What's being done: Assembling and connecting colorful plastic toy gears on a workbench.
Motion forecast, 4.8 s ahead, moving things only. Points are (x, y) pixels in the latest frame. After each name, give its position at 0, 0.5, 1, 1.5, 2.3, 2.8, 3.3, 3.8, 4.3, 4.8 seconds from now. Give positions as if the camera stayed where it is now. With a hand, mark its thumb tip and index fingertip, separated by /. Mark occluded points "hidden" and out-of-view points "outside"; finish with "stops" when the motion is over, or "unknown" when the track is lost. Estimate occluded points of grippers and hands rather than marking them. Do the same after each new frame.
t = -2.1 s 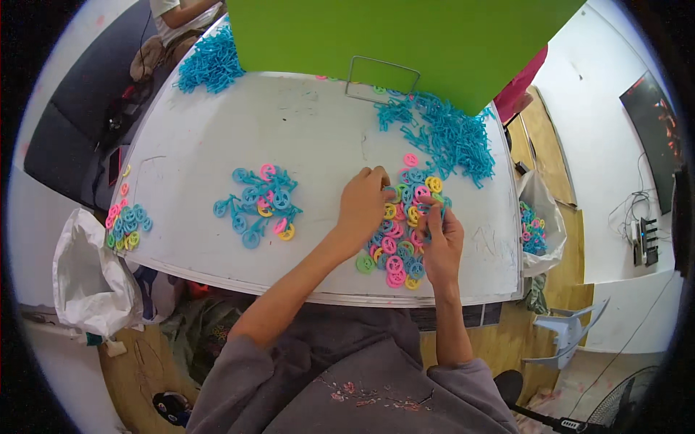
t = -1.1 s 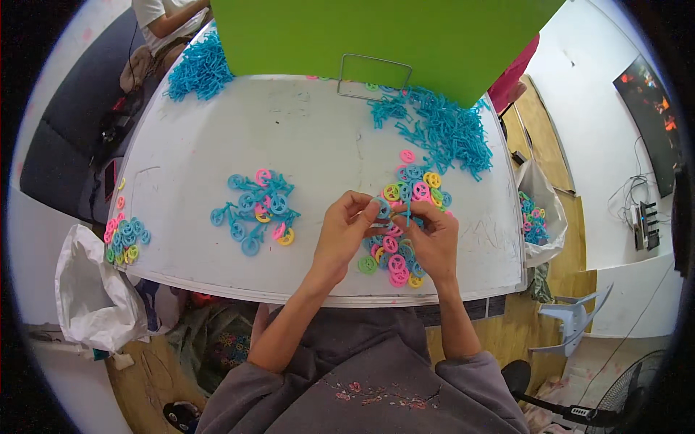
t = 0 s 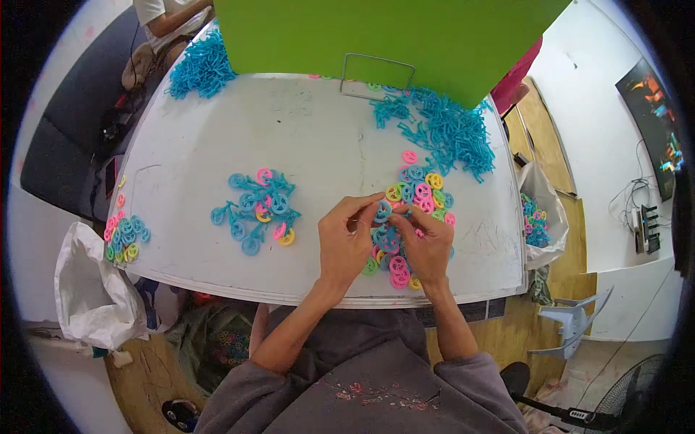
teal toy bicycle frame with blue wheel: (393, 216) (383, 217) (366, 220) (284, 187) stops
blue plastic wheel: (381, 210) (379, 207) (351, 210) hidden hidden hidden hidden hidden hidden hidden
teal toy bicycle frame: hidden hidden hidden (441, 159) (423, 199) (417, 207) (402, 215) (395, 221) (392, 223) (395, 212)
yellow plastic wheel: hidden hidden hidden hidden (390, 199) (380, 203) (376, 213) (371, 211) (370, 212) (377, 211)
left hand: (373, 206)/(381, 195) (369, 205)/(375, 196) (355, 213)/(357, 197) (267, 196)/(266, 176) (405, 214)/(402, 201) (377, 208)/(370, 199) (370, 205)/(375, 205) (364, 205)/(370, 204) (360, 208)/(366, 207) (363, 213)/(370, 206)
right hand: (392, 218)/(394, 212) (388, 214)/(393, 205) (380, 226)/(379, 208) (438, 169)/(433, 153) (426, 206)/(425, 199) (420, 212)/(422, 203) (407, 219)/(405, 209) (405, 225)/(399, 216) (396, 227)/(397, 220) (395, 218)/(396, 212)

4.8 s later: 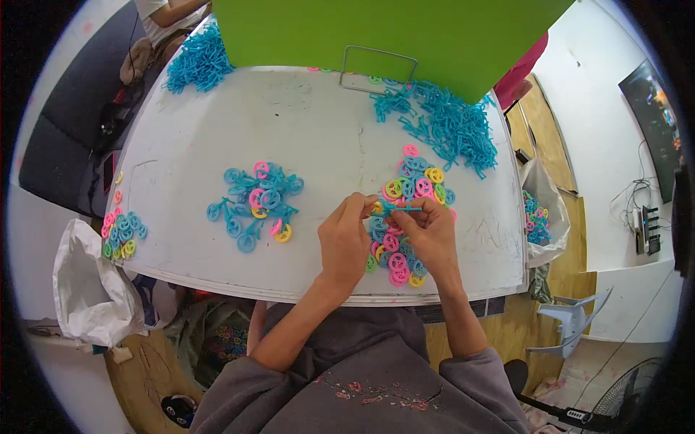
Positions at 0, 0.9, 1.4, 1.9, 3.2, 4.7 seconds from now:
teal toy bicycle frame: (395, 208) (387, 207) (383, 207) (449, 174) (410, 207) (393, 206)
yellow plastic wheel: (377, 207) (374, 209) (362, 208) (432, 196) hidden hidden
left hand: (362, 208)/(370, 202) (354, 211)/(369, 200) (348, 202)/(359, 195) (391, 184)/(394, 177) (376, 197)/(374, 195) (365, 198)/(372, 192)
right hand: (395, 214)/(396, 207) (390, 205)/(380, 215) (384, 212)/(386, 205) (447, 177)/(442, 161) (396, 215)/(397, 202) (387, 208)/(391, 200)

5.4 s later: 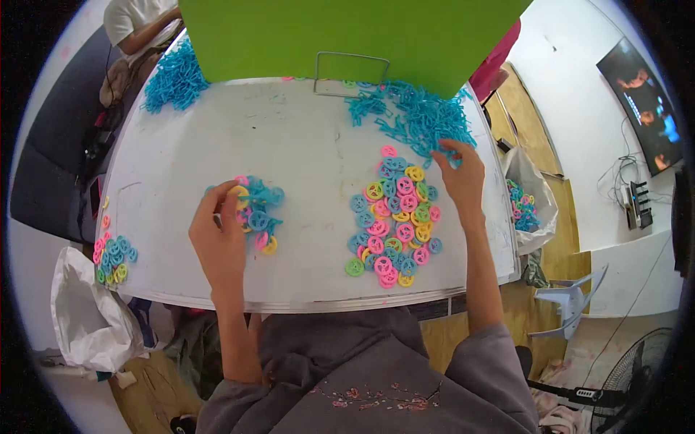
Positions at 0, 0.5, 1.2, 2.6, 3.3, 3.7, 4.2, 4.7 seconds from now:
teal toy bicycle frame: (257, 197) (272, 166) stops
yellow plastic wheel: (238, 197) (259, 177) stops
teal toy bicycle frame: hidden (451, 137) (397, 195) (427, 199) (440, 201) (431, 206) (398, 211) (391, 215)
yellow-green plastic wheel: hidden hidden hidden (185, 207) (119, 274) stops
blue plastic wheel: hidden hidden hidden hidden hidden (356, 199) (370, 215) (368, 219)
left hand: (232, 195)/(236, 186) (271, 196)/(269, 177) (374, 196)/(383, 189) (179, 205)/(177, 196) (149, 234)/(147, 222) (356, 206)/(350, 192) (370, 218)/(365, 208) (369, 220)/(368, 211)
right hand: (438, 152)/(446, 141) (448, 130)/(450, 134) (401, 203)/(394, 195) (415, 205)/(416, 182) (426, 199)/(419, 195) (426, 206)/(426, 200) (392, 218)/(393, 211) (384, 221)/(387, 216)

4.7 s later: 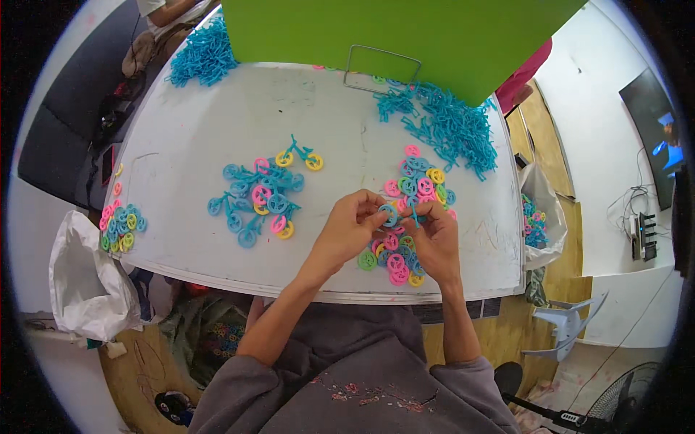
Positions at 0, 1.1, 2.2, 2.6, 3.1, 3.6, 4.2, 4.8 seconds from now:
teal toy bicycle frame: (410, 214) (395, 209) (390, 210) (380, 226) (407, 208) (413, 211) (394, 219) (396, 212)
blue plastic wheel: (388, 215) (382, 206) (379, 200) (380, 209) hidden hidden hidden hidden
blue plastic wheel: hidden hidden hidden hidden hidden (373, 232) (371, 211) (379, 210)
left hand: (388, 216)/(388, 207) (374, 204)/(381, 192) (366, 200)/(369, 195) (370, 196)/(377, 191) (383, 234)/(378, 217) (371, 227)/(373, 212) (369, 209)/(370, 207) (367, 209)/(379, 197)
right hand: (403, 219)/(406, 214) (395, 214)/(399, 204) (392, 208)/(397, 203) (391, 234)/(389, 212) (419, 210)/(418, 201) (416, 213)/(418, 202) (402, 223)/(399, 215) (397, 219)/(397, 212)

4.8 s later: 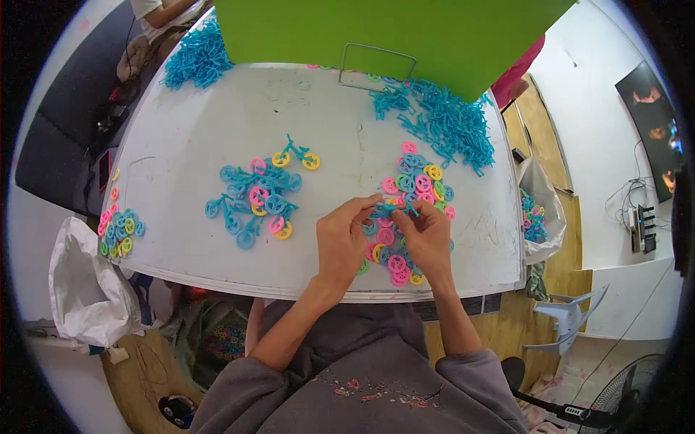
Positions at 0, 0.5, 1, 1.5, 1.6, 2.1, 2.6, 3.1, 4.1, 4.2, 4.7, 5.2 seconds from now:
teal toy bicycle frame: (394, 209) (396, 204) (393, 208) (272, 182) stops
teal toy bicycle frame: hidden hidden hidden hidden hidden (474, 157) (391, 200) (375, 212) (381, 204) (380, 204) (380, 200) (374, 208)
blue plastic wheel: hidden hidden hidden (369, 227) (369, 227) (365, 227) (371, 202) (353, 196) (355, 203) (356, 205) (356, 199) (359, 200)
left hand: (365, 208)/(376, 195) (366, 203)/(380, 192) (366, 209)/(373, 201) (255, 191)/(248, 170) (269, 193)/(260, 170) (359, 224)/(359, 213) (371, 199)/(372, 192) (348, 190)/(355, 187) (349, 197)/(354, 197) (353, 200)/(356, 200) (353, 197)/(353, 191) (355, 196)/(359, 185)
right hand: (395, 217)/(395, 209) (394, 207)/(386, 210) (391, 212)/(392, 205) (452, 169)/(448, 160) (449, 172)/(447, 162) (471, 164)/(472, 156) (382, 217)/(384, 202) (381, 225)/(376, 205) (378, 212)/(379, 190) (377, 209)/(379, 194) (375, 202)/(376, 193) (373, 210)/(374, 203)

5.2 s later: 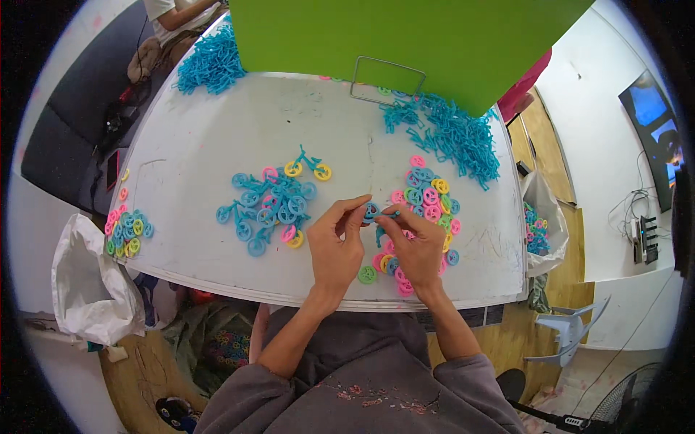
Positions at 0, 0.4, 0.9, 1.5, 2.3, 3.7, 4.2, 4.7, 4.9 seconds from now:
teal toy bicycle frame: (383, 219) (379, 221) (378, 219) (429, 201) (392, 220) hidden (324, 139) (384, 191) (380, 192)
blue plastic wheel: (369, 212) (365, 209) (366, 215) hidden hidden hidden (354, 149) hidden hidden
blue plastic wheel: hidden hidden hidden (386, 218) (369, 214) hidden (291, 157) (358, 192) (359, 194)
left hand: (366, 208)/(369, 196) (359, 208)/(361, 198) (360, 206)/(363, 205) (381, 217)/(379, 202) (364, 214)/(369, 210) (279, 150)/(283, 137) (278, 156)/(274, 137) (351, 189)/(353, 185) (349, 189)/(352, 189)
right hand: (383, 221)/(383, 214) (377, 217)/(379, 213) (380, 221)/(385, 211) (426, 214)/(426, 200) (401, 223)/(396, 214) (338, 136)/(348, 142) (321, 156)/(328, 148) (378, 196)/(380, 192) (379, 193)/(373, 195)

